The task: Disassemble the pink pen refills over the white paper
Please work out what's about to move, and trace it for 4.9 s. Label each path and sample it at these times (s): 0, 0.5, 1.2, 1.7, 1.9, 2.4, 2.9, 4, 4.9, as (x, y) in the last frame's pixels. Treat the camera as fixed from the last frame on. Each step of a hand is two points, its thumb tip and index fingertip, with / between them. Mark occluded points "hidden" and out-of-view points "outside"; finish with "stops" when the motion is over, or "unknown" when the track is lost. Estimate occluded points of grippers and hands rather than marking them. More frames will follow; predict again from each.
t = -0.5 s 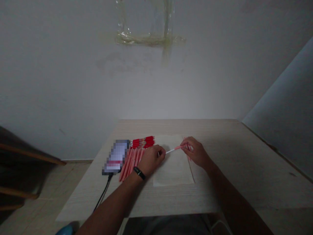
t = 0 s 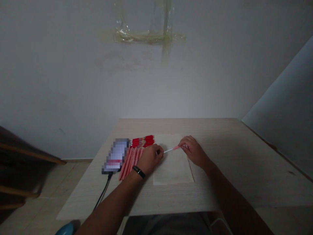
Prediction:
right hand: (181, 146)/(179, 148) (181, 146)/(180, 147) (181, 147)/(180, 146) (178, 149)/(178, 148) (179, 148)/(178, 148) (174, 154)/(174, 154) (173, 153)/(173, 152) (171, 154)/(172, 155) (179, 149)/(181, 152)

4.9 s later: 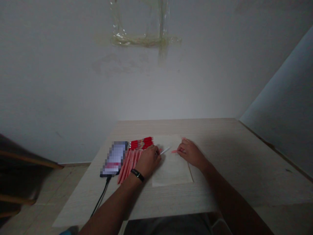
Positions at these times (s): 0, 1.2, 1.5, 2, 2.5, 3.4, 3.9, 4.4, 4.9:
white pen refill: (165, 151) (170, 160) stops
pink pen barrel: hidden (161, 155) (160, 155) (162, 154) (162, 154) (166, 153) (166, 149) (164, 151) (164, 151)
small pink pen tip: hidden hidden hidden hidden hidden hidden (173, 149) (169, 158) (172, 152)
left hand: (159, 156)/(159, 156) (159, 154)/(160, 152) (159, 155)/(160, 152) (163, 153)/(161, 151) (163, 153)/(162, 151) (164, 155)/(170, 153) (165, 149)/(165, 144) (167, 152)/(165, 151) (165, 152)/(163, 152)
right hand: (178, 151)/(180, 153) (177, 160)/(177, 160) (177, 160)/(178, 161) (176, 160)/(177, 160) (176, 156)/(178, 158) (172, 155)/(172, 152) (175, 149)/(177, 147) (168, 159)/(170, 156) (171, 155)/(173, 151)

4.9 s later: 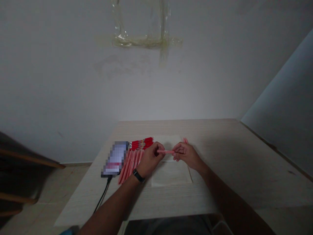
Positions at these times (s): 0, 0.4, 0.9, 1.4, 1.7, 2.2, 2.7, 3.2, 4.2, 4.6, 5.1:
left hand: (166, 152)/(164, 153) (166, 151)/(165, 152) (166, 151)/(165, 151) (165, 149)/(165, 148) (166, 150)/(166, 148) (165, 150)/(164, 150) (167, 156)/(169, 156) (162, 155)/(163, 155) (166, 151)/(166, 150) (164, 152)/(163, 152) (160, 154)/(162, 151)

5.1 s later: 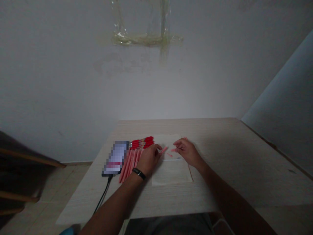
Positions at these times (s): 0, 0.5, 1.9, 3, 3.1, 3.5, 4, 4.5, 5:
left hand: (160, 154)/(162, 150) (161, 153)/(162, 153) (163, 152)/(164, 151) (165, 166)/(167, 149) (166, 166)/(167, 149) (167, 163)/(167, 149) (150, 140)/(149, 143) (151, 139)/(148, 146) (151, 143)/(153, 140)
right hand: (174, 149)/(174, 146) (173, 152)/(171, 149) (181, 150)/(181, 152) (182, 154)/(183, 156) (182, 154)/(183, 155) (181, 154)/(182, 154) (191, 141)/(191, 142) (189, 140)/(193, 146) (189, 141)/(192, 146)

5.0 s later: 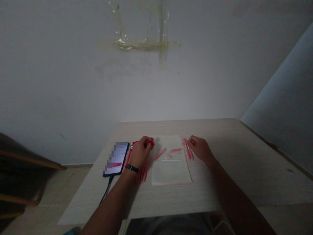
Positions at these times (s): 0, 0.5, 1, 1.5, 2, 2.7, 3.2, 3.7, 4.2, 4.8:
red ink pen refill: (148, 142) (157, 147) hidden hidden hidden hidden (165, 153) (165, 151) (167, 149) (170, 148)
left hand: (151, 144)/(153, 141) (157, 150)/(159, 148) (165, 154)/(164, 158) (165, 155)/(164, 159) (164, 155)/(164, 159) (164, 153)/(163, 156) (165, 155)/(167, 153) (165, 154)/(167, 151) (165, 150)/(165, 149) (163, 152)/(161, 152)
right hand: (188, 141)/(191, 146) (184, 146)/(185, 148) (171, 157)/(173, 157) (172, 157)/(173, 157) (174, 158)/(175, 158) (172, 156)/(173, 156) (170, 155)/(170, 155) (169, 155)/(168, 153) (172, 152)/(172, 152) (174, 150)/(174, 150)

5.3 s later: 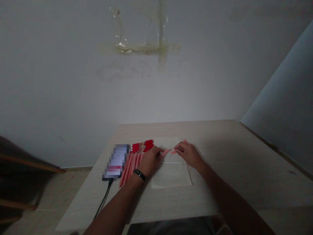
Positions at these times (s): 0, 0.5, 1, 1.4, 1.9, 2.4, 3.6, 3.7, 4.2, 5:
white pen refill: (171, 163) (171, 163) (171, 163) (171, 163) (171, 163) (171, 163) (170, 163) (171, 163) (170, 158) (170, 155)
pink pen barrel: (165, 153) (167, 154) (165, 151) (162, 151) (160, 149) (162, 150) (162, 153) stops
left hand: (163, 156)/(165, 152) (165, 157)/(168, 154) (164, 155)/(166, 151) (161, 155)/(163, 154) (161, 152)/(163, 150) (162, 154)/(164, 152) (160, 156)/(162, 152) (161, 157)/(162, 154) (162, 153)/(163, 153) (162, 159)/(164, 159)
right hand: (176, 150)/(176, 151) (174, 151)/(174, 152) (176, 151)/(173, 148) (176, 152)/(175, 152) (176, 152)/(175, 153) (177, 150)/(177, 152) (178, 164)/(179, 162) (178, 163)/(179, 163) (178, 159)/(179, 160) (181, 156)/(182, 156)

